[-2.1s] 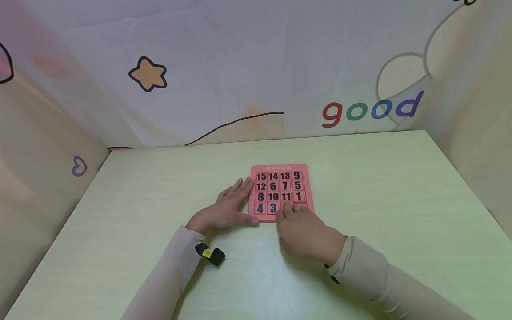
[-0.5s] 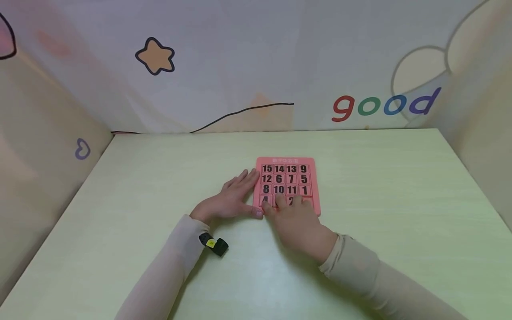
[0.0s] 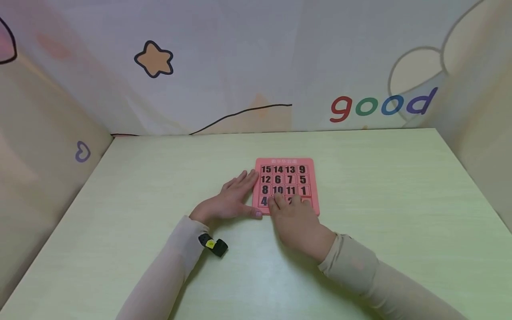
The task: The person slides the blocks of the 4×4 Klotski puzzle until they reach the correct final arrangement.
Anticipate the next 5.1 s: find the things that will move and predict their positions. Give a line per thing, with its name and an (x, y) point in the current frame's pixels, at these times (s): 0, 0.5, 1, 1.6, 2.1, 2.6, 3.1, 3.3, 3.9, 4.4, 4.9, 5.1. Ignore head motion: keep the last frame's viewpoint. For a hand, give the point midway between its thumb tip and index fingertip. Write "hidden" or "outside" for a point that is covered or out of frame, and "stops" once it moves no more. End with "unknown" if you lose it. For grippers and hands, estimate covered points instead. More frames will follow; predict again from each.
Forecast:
pink number 1 tile: (303, 190) (303, 190) (304, 190) (304, 200) hidden hidden hidden hidden hidden hidden hidden (305, 203)
pink number 13 tile: (290, 169) (290, 169) (290, 169) (290, 169) (290, 169) (290, 169) (290, 169) (290, 169) (290, 169) (290, 169) (291, 169) (302, 169)
right hand: (274, 206) (275, 207) (289, 203) (286, 211) (287, 203) (290, 198) (289, 196) (289, 186) (287, 194) (283, 188) (276, 184) (283, 184)

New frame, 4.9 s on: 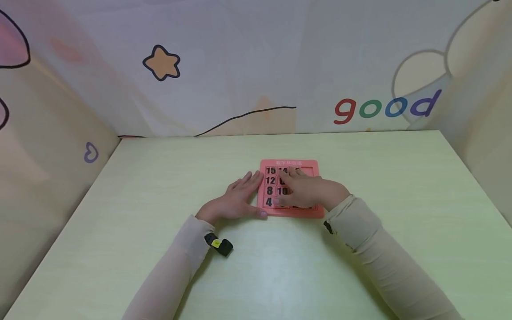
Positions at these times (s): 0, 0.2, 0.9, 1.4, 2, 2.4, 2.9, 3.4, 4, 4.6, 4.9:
pink number 13 tile: (295, 171) (306, 170) stops
pink number 14 tile: (282, 171) (282, 171) (283, 171) hidden hidden hidden hidden (295, 171) stops
pink number 15 tile: (271, 171) (271, 171) (271, 171) (271, 171) (271, 171) (272, 171) (283, 171) stops
right hand: (280, 185) (287, 185) (269, 181) (285, 183) (280, 179) (274, 177) (286, 184) (270, 190) (270, 183) (271, 205) (270, 207)

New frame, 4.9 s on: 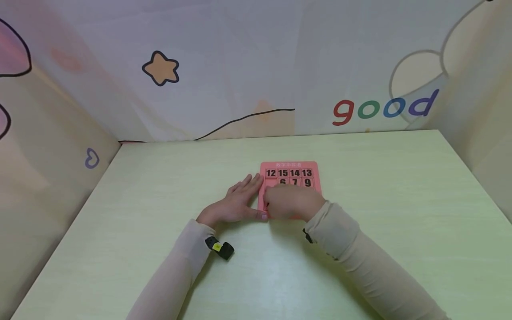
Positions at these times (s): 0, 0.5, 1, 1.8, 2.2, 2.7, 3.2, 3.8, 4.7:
pink number 8 tile: (270, 193) (271, 182) stops
pink number 4 tile: (269, 204) (269, 204) hidden hidden (270, 195) stops
pink number 3 tile: hidden hidden hidden hidden hidden hidden (282, 203) (271, 203) (270, 203)
right hand: (270, 209) (266, 192) (269, 214) (275, 218) (273, 213) (271, 207) (263, 208) (257, 211) (271, 202)

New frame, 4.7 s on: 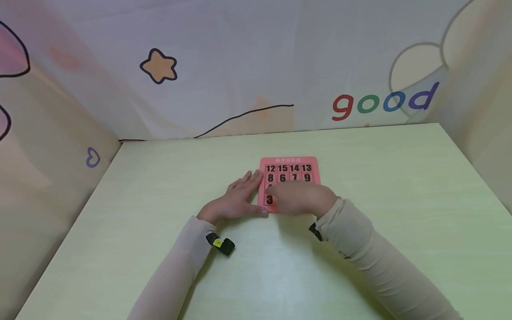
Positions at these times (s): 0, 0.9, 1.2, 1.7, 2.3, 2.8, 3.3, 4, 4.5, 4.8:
pink number 9 tile: (307, 178) (307, 178) (307, 178) (307, 178) (307, 178) hidden hidden hidden (310, 190) (309, 189)
right hand: (270, 199) (269, 195) (276, 190) (270, 193) (272, 188) (294, 180) (292, 186) (295, 175) (295, 177) (297, 167)

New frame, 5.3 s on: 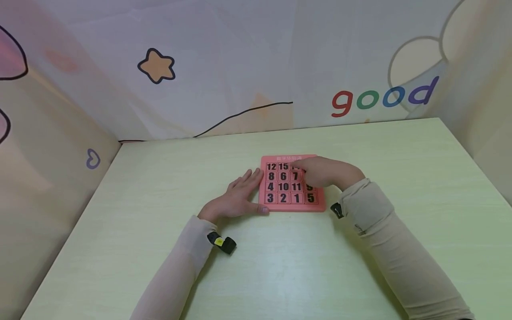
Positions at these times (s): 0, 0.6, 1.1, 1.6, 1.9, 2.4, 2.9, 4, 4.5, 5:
pink number 14 tile: (295, 166) (295, 166) (307, 166) stops
pink number 15 tile: (283, 166) (283, 166) (283, 166) (284, 166) (295, 166) stops
pink number 12 tile: (271, 166) (271, 166) (271, 166) (271, 166) (271, 166) (271, 167) (284, 166) stops
right hand: (296, 170) (294, 170) (306, 179) (285, 173) (295, 175) (274, 175) (282, 178) (272, 178) (274, 178) (271, 193)

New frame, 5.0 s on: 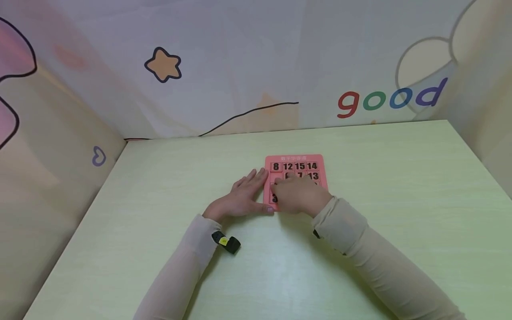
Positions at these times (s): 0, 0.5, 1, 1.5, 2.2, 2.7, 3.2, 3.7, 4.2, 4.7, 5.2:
pink number 4 tile: (275, 187) (275, 186) (276, 176) stops
pink number 3 tile: (274, 199) (274, 199) (274, 199) (275, 198) (275, 197) (275, 186) stops
pink number 2 tile: hidden hidden hidden hidden hidden hidden hidden (287, 197) (275, 196) stops
right hand: (275, 193) (277, 193) (276, 185) (274, 200) (276, 204) (279, 199) (276, 208) (265, 202) (262, 204) (272, 199) (270, 200)

